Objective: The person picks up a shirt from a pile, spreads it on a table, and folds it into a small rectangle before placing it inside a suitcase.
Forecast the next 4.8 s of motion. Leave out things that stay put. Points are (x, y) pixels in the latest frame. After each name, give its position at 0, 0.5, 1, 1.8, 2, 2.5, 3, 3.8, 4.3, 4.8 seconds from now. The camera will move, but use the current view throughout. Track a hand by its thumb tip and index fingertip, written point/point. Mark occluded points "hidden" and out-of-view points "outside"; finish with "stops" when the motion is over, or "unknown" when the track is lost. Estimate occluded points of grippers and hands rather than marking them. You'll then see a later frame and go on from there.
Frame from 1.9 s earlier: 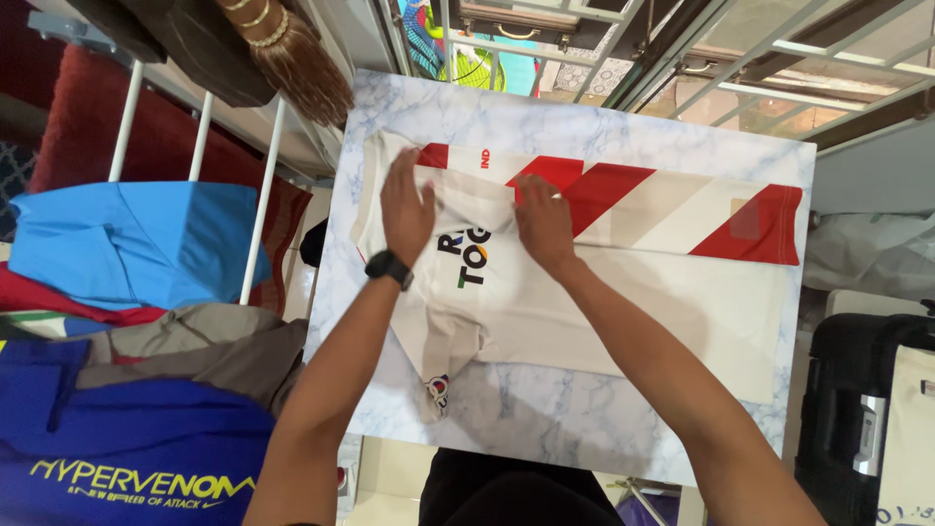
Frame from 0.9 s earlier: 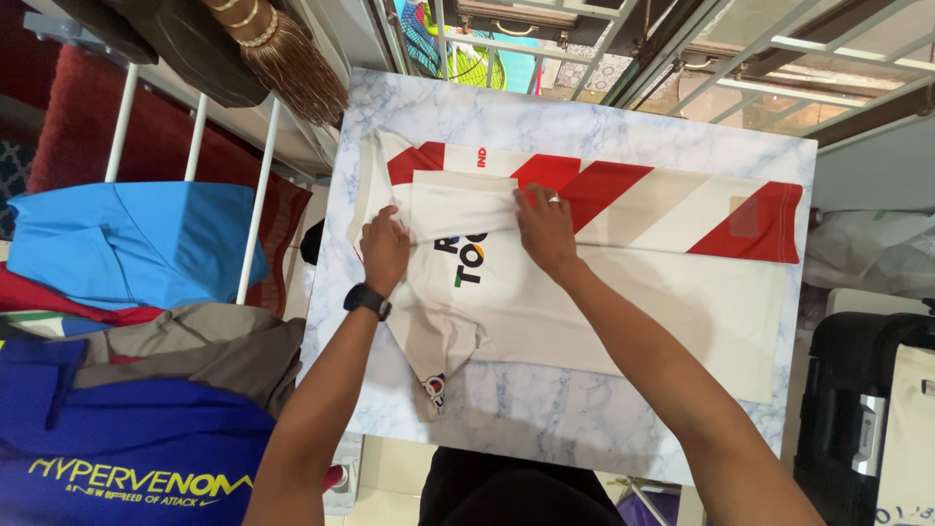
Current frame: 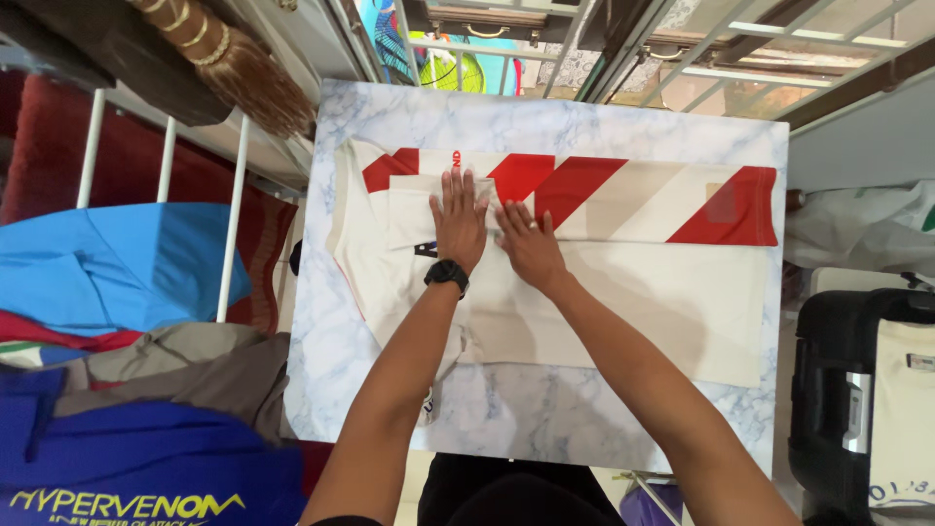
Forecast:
white jersey with red stripes: (548, 260) (548, 260) (548, 260) (548, 260) (548, 260) (548, 260) (548, 260) (548, 260) (547, 258) (542, 242)
left hand: (484, 201)/(467, 172) (527, 189)/(511, 157) (532, 194)/(519, 162) (536, 192)/(522, 161) (537, 193)/(523, 161) (535, 192)/(520, 161) (532, 193)/(519, 162) (471, 287)/(474, 257) (423, 372)/(438, 350) (428, 292)/(434, 291)
right hand: (502, 233)/(502, 206) (543, 206)/(549, 179) (576, 195)/(583, 164) (734, 178)/(749, 157) (750, 175)/(768, 158) (749, 173)/(769, 155) (744, 179)/(769, 161) (654, 304)/(658, 271) (629, 376)/(631, 359) (647, 298)/(641, 296)

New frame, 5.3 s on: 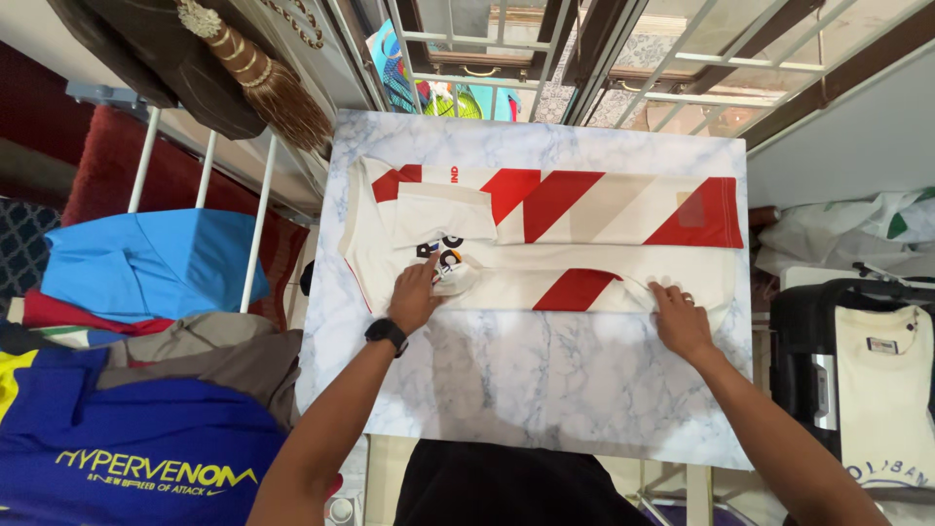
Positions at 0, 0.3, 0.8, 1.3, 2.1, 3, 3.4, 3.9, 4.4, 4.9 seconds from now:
white jersey with red stripes: (541, 243) (538, 243) (539, 223) (543, 220) (540, 221) (537, 213) (546, 218) (544, 216) (538, 213) (535, 211)
left hand: (444, 298)/(435, 254) (425, 276)/(430, 249) (404, 210)/(415, 179) (410, 184)/(422, 157) (404, 205)/(392, 176) (399, 156)/(387, 136) (411, 157)/(395, 128) (397, 154)/(400, 147) (381, 175)/(379, 149) (367, 217)/(375, 221)
right hand: (650, 318)/(652, 282) (700, 311)/(699, 296) (752, 247)/(744, 228) (738, 214)/(731, 197) (613, 204)/(607, 191) (445, 185)/(439, 165) (468, 175)/(461, 151) (471, 180)/(464, 157) (482, 210)/(469, 184) (503, 237)/(481, 228)

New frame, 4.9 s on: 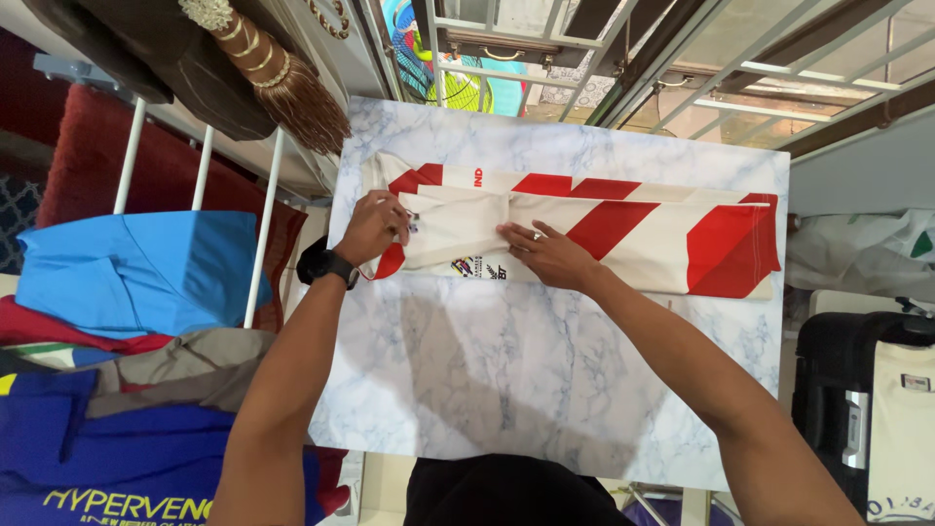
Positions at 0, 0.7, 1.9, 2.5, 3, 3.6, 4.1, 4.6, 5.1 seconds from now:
left hand: (393, 231)/(402, 237) (417, 203)/(405, 190) (456, 234)/(453, 204) (418, 237)/(414, 215) (523, 237)/(519, 207) (528, 238)/(524, 208) stops
right hand: (536, 259)/(513, 248) (515, 264)/(503, 241) (502, 258)/(499, 226) (522, 263)/(517, 233) (595, 256)/(600, 225) (685, 261)/(696, 234) (756, 258)/(791, 243) (759, 252)/(776, 253) (706, 255)/(718, 234)

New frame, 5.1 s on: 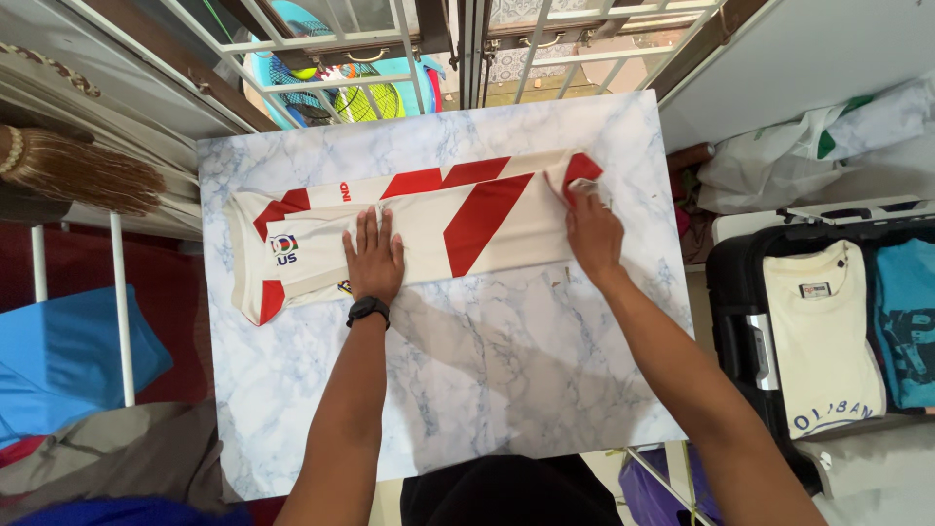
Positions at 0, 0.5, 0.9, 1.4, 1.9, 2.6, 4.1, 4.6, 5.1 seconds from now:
white jersey with red stripes: (428, 226) (421, 228) (418, 226) (418, 226) (419, 226) (419, 227) (479, 264) (464, 266) (439, 270)
left hand: (397, 239)/(386, 210) (398, 240)/(386, 211) (397, 239)/(385, 211) (396, 238)/(384, 209) (397, 239)/(385, 210) (396, 239)/(385, 211) (524, 235)/(540, 231) (470, 238)/(480, 229) (396, 246)/(410, 239)
right hand: (570, 213)/(575, 190) (573, 190)/(587, 180) (560, 178)/(554, 171) (540, 225)/(556, 212) (547, 212)/(557, 205) (576, 208)/(599, 201) (540, 268)/(545, 249) (475, 313)/(464, 276) (400, 328)/(380, 299)

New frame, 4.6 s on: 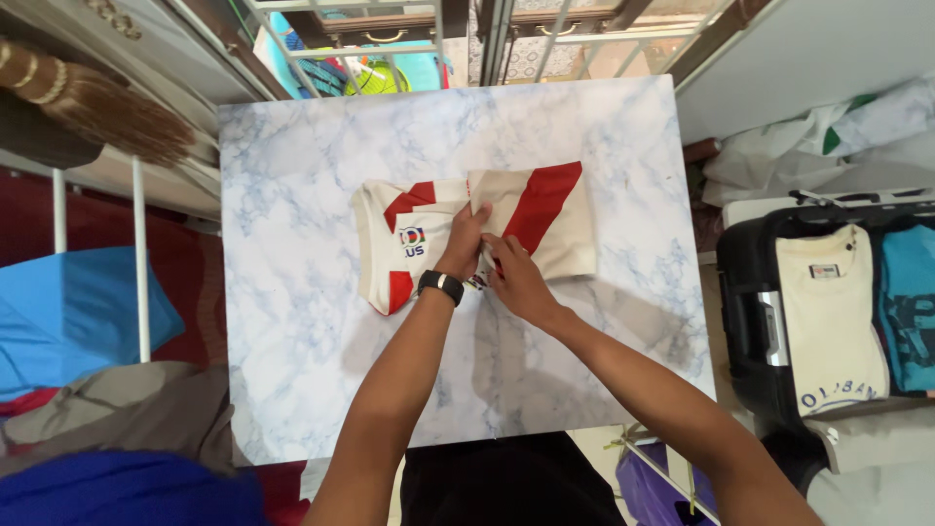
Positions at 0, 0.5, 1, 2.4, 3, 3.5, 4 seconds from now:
white jersey with red stripes: (479, 234) (459, 235) stops
left hand: (487, 204)/(496, 197) (417, 206)/(429, 202) (380, 210)/(390, 206) (418, 226)/(407, 200) (381, 215)/(363, 193) (427, 218)/(415, 186) (428, 214)/(406, 182)
right hand: (493, 273)/(484, 235) (419, 284)/(402, 254) (397, 296)/(365, 274) (483, 224)/(490, 196) (512, 204)/(535, 182) (427, 231)/(422, 200) (463, 189)/(467, 162)

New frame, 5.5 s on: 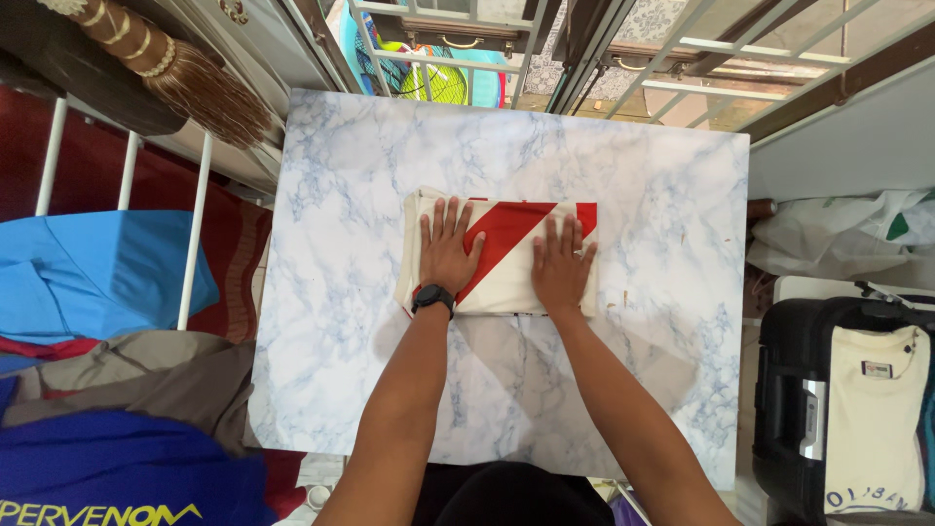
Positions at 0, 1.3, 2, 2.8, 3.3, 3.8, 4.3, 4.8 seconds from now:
white jersey with red stripes: (500, 256) (500, 256) (500, 256) (514, 271) (547, 206) (549, 200) (530, 226) (513, 285)
left hand: (481, 235)/(467, 201) (480, 278)/(469, 247) (458, 240)/(448, 208) (470, 251)/(471, 231) (494, 190)/(501, 172) (456, 238)/(464, 220) (446, 221)/(447, 205) (465, 223)/(443, 197)
right hand: (537, 241)/(552, 217) (557, 254)/(575, 229) (557, 253)/(578, 230) (561, 255)/(568, 234) (614, 204)/(625, 185) (596, 286)/(590, 268) (544, 329)/(534, 312) (459, 362)/(460, 358)

